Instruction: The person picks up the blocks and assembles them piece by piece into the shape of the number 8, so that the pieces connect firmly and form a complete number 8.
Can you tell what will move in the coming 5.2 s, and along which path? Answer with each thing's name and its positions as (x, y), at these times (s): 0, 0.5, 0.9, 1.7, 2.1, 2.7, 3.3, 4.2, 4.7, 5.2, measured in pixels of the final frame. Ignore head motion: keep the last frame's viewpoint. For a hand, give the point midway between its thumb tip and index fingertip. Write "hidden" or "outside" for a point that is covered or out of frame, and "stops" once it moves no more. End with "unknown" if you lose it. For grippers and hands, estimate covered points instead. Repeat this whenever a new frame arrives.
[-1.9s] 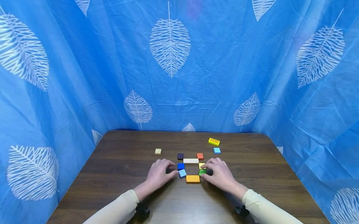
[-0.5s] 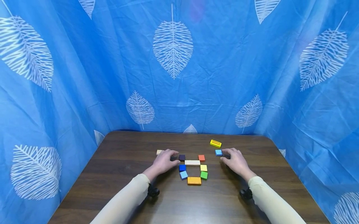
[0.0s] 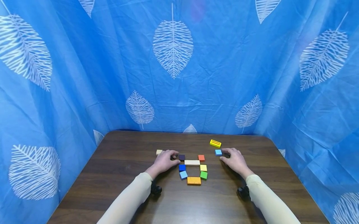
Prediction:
light blue square block: (218, 152) (218, 152) (218, 152) (218, 152) (218, 152) (218, 153) (208, 150) (200, 151) stops
right hand: (223, 154) (222, 153) (222, 153) (222, 152) (222, 152) (222, 153) (211, 150) (203, 151) stops

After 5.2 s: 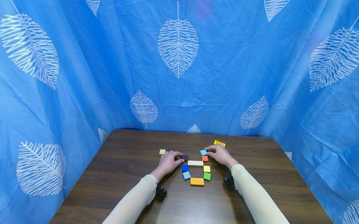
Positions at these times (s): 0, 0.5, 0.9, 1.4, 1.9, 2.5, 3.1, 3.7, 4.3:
left hand: (184, 159) (185, 159) (185, 159) (185, 159) (185, 159) (185, 159) (184, 159) (169, 149) (160, 152)

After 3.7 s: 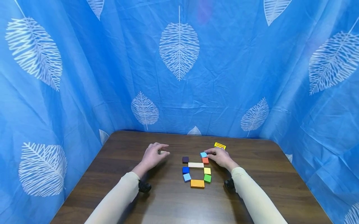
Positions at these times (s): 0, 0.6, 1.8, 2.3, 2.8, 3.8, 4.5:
cream square block: (163, 153) (163, 153) (166, 153) (178, 152) (184, 152) (186, 153) (187, 153)
left hand: (170, 150) (161, 153) (165, 154) (177, 152) (184, 152) stops

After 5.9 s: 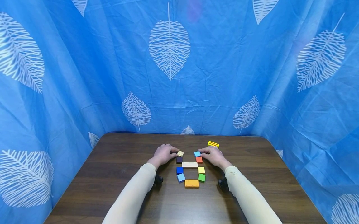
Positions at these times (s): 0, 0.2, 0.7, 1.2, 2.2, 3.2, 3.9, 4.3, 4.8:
yellow block with red stripes: (213, 144) (213, 144) (213, 144) (213, 144) (213, 144) (213, 145) (213, 147) (214, 151) (215, 155)
right hand: (201, 153) (201, 153) (200, 153) (201, 153) (207, 150) (217, 149) (216, 153) (218, 156) (219, 161)

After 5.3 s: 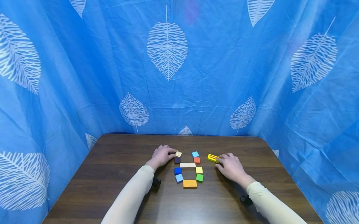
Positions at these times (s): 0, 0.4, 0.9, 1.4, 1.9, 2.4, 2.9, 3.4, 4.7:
yellow block with red stripes: (213, 158) (214, 158) (214, 158) (214, 158) (214, 158) (214, 158) (214, 158) (213, 157) (203, 149)
right hand: (217, 164) (219, 161) (220, 160) (220, 160) (220, 161) (220, 161) (220, 161) (219, 160) (210, 151)

